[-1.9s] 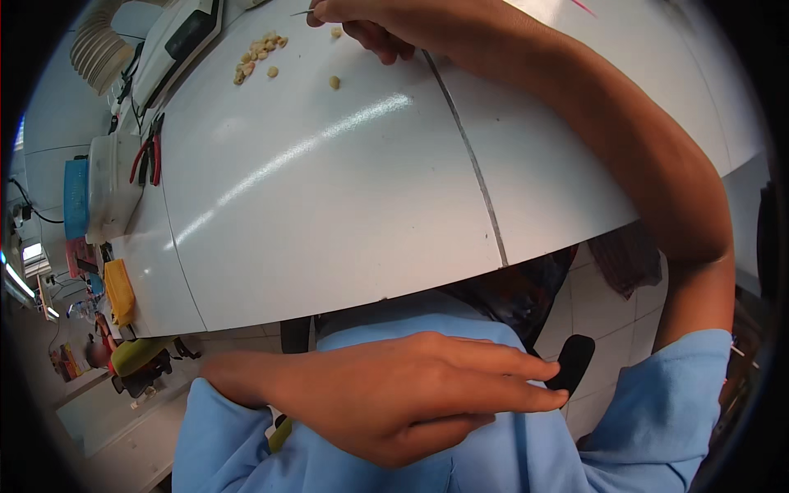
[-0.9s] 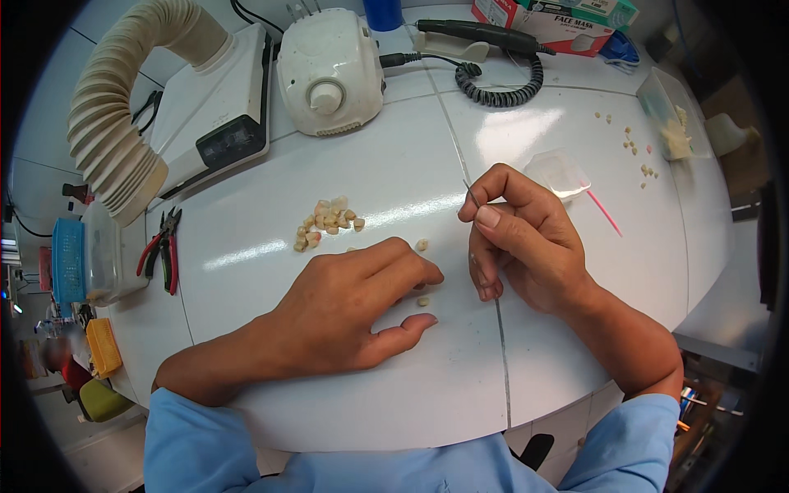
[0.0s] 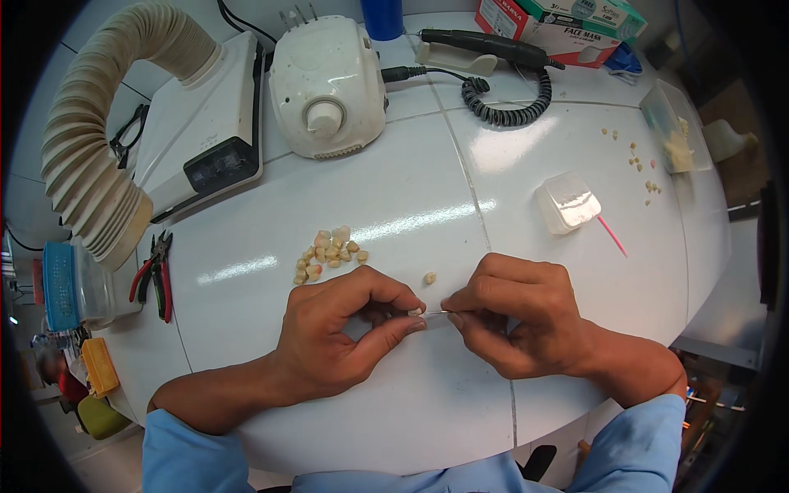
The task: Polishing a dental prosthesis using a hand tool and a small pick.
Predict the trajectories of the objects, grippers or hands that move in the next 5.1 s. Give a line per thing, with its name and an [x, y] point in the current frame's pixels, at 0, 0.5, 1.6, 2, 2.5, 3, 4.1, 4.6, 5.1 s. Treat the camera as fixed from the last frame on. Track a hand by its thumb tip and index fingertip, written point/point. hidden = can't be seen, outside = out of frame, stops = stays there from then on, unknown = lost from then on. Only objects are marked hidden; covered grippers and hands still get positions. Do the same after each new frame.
thin metal pick: [438, 312] [429, 318] [431, 322] [427, 325] [461, 270] [451, 222] [434, 282] [428, 289] [426, 292]
small ivory prosthetic tooth: [415, 313] [415, 321] [417, 324] [418, 327] [411, 314] [401, 278] [410, 282] [410, 288] [412, 294]
left hand: [406, 325]/[406, 307] [409, 333]/[402, 317] [409, 336]/[399, 322] [416, 338]/[407, 325] [406, 329]/[401, 318] [390, 285]/[389, 265] [399, 281]/[401, 266] [403, 290]/[400, 275] [404, 296]/[402, 282]
right hand: [466, 317]/[456, 311] [459, 327]/[453, 320] [460, 329]/[457, 325] [459, 333]/[457, 331] [479, 281]/[482, 281] [474, 238]/[455, 237] [462, 292]/[459, 287] [456, 298]/[455, 295] [457, 299]/[455, 296]

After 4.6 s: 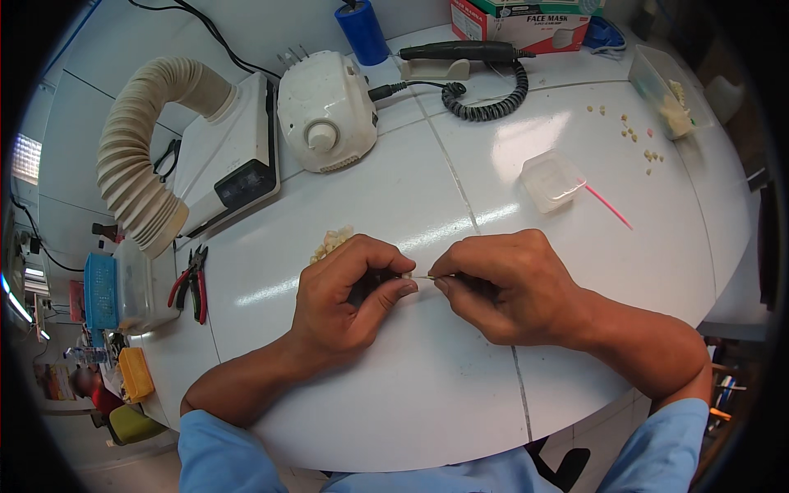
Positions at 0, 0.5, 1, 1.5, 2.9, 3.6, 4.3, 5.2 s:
thin metal pick: [425, 277] [424, 280] [424, 279] [434, 296] [429, 297] [426, 293] [428, 296] [430, 299]
small ivory prosthetic tooth: [407, 276] [408, 280] [408, 280] [428, 298] [422, 298] [413, 295] [416, 298] [418, 302]
left hand: [407, 283]/[403, 268] [409, 288]/[403, 273] [410, 289]/[402, 275] [421, 309]/[417, 293] [411, 306]/[412, 290] [408, 303]/[401, 293] [410, 304]/[412, 288] [413, 309]/[412, 292]
right hand: [454, 285]/[451, 280] [454, 286]/[451, 282] [454, 285]/[451, 283] [450, 299]/[444, 297] [454, 302]/[445, 297] [454, 298]/[454, 296] [452, 301]/[449, 297] [455, 302]/[458, 303]

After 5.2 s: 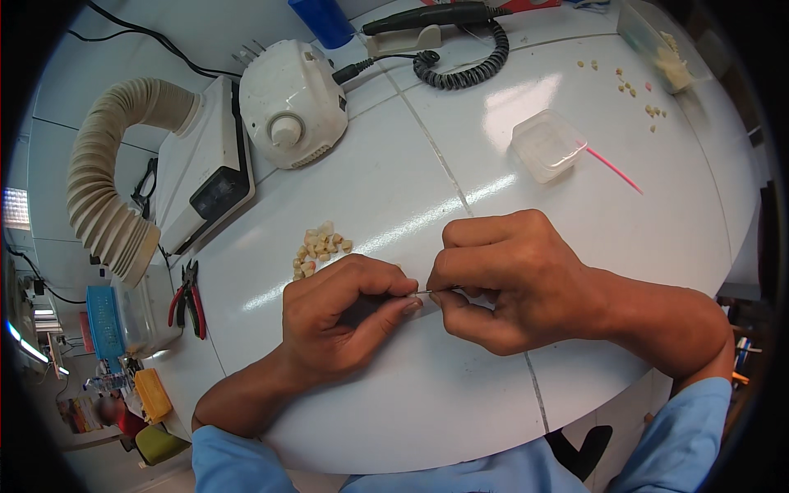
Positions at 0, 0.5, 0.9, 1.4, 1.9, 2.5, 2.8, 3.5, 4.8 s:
thin metal pick: [424, 292] [425, 293] [423, 292] [424, 287] [431, 288] [509, 89] [491, 127] [425, 257] [424, 289]
small ivory prosthetic tooth: [413, 296] [415, 298] [414, 296] [409, 290] [413, 287] hidden hidden [413, 274] [418, 295]
small clear plastic container: [547, 145] [547, 145] [547, 145] [547, 145] [547, 145] [541, 92] outside [556, 13] [556, 13]
left hand: [409, 304]/[405, 286] [408, 304]/[404, 289] [405, 304]/[403, 291] [400, 300]/[395, 288] [397, 291]/[395, 282] [416, 269]/[408, 260] [420, 266]/[412, 255] [404, 287]/[392, 271] [401, 307]/[400, 289]
right hand: [452, 293]/[455, 294] [454, 296]/[456, 294] [453, 297]/[456, 298] [455, 294]/[462, 289] [458, 292]/[465, 287] [531, 88]/[526, 88] outside [453, 257]/[442, 245] [456, 287]/[464, 287]

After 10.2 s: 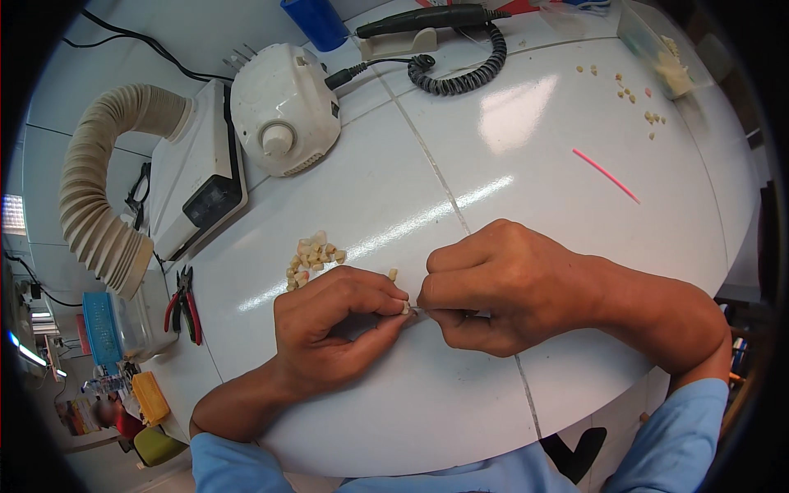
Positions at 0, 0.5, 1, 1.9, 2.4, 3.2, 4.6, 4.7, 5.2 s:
right hand: [448, 307]/[447, 309] [447, 304]/[446, 307] [444, 311]/[456, 306] [445, 306]/[452, 304] [442, 302]/[443, 305] [442, 308]/[450, 302] [444, 311]/[459, 307] [448, 313]/[462, 309] [448, 312]/[467, 309]

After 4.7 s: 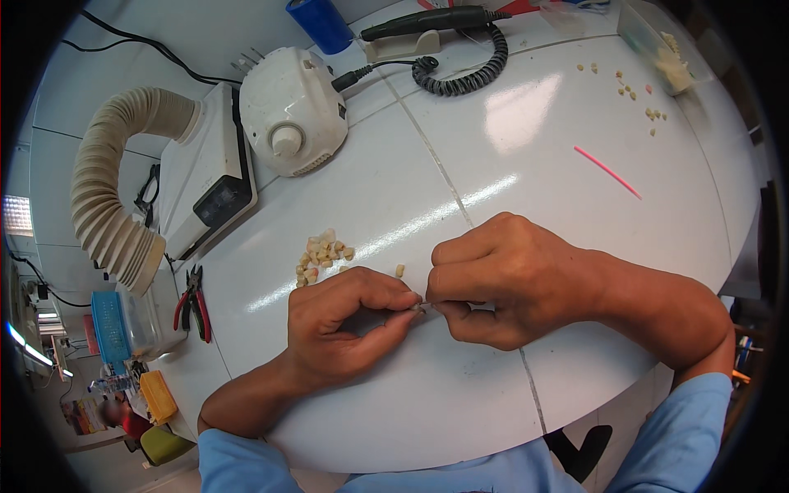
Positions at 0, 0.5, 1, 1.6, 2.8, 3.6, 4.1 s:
thin metal pick: [424, 303] [423, 303] [426, 304] [425, 299] [421, 301] [422, 280] [420, 285]
small ivory prosthetic tooth: [417, 307] [417, 307] [419, 307] [413, 303] [414, 305] [402, 291] [406, 287]
left hand: [406, 317]/[406, 300] [404, 317]/[404, 303] [405, 318]/[406, 303] [397, 316]/[401, 300] [401, 316]/[407, 304] [391, 298]/[400, 283] [394, 297]/[405, 280]
right hand: [453, 308]/[467, 304] [454, 306]/[471, 303] [454, 307]/[472, 304] [453, 299]/[459, 296] [448, 298]/[451, 300] [448, 284]/[440, 277] [445, 287]/[441, 281]

